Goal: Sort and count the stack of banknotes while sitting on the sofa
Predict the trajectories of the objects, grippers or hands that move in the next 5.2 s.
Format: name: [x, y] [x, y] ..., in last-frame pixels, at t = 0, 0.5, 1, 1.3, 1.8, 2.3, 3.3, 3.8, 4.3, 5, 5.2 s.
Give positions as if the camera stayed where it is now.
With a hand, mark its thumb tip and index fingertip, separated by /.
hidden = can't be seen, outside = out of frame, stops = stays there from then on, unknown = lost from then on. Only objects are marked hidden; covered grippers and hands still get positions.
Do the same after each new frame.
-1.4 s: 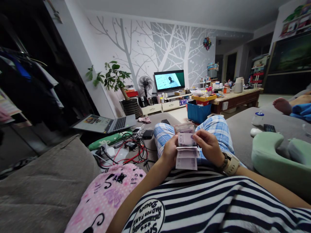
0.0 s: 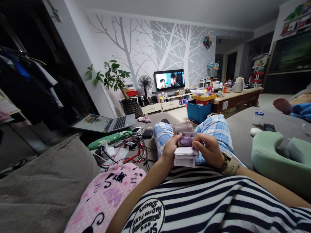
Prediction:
right hand: [194, 142]/[195, 149] [192, 134]/[196, 140] [192, 138]/[196, 143] [192, 142]/[194, 145] [192, 142]/[194, 146] [192, 142]/[194, 147] [193, 136]/[197, 142] [193, 139]/[194, 144] [192, 140]/[194, 144] [194, 140]/[193, 146] [191, 140]/[195, 143]

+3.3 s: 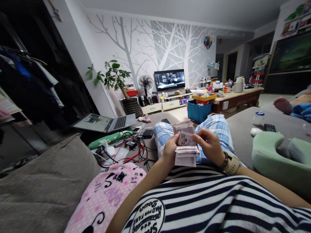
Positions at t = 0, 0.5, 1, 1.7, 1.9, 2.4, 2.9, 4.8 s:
right hand: [193, 136]/[197, 142] [193, 139]/[195, 143] [193, 140]/[194, 144] [195, 140]/[193, 146] [191, 140]/[196, 143] [192, 134]/[198, 139] [193, 134]/[197, 140] [192, 141]/[191, 145]

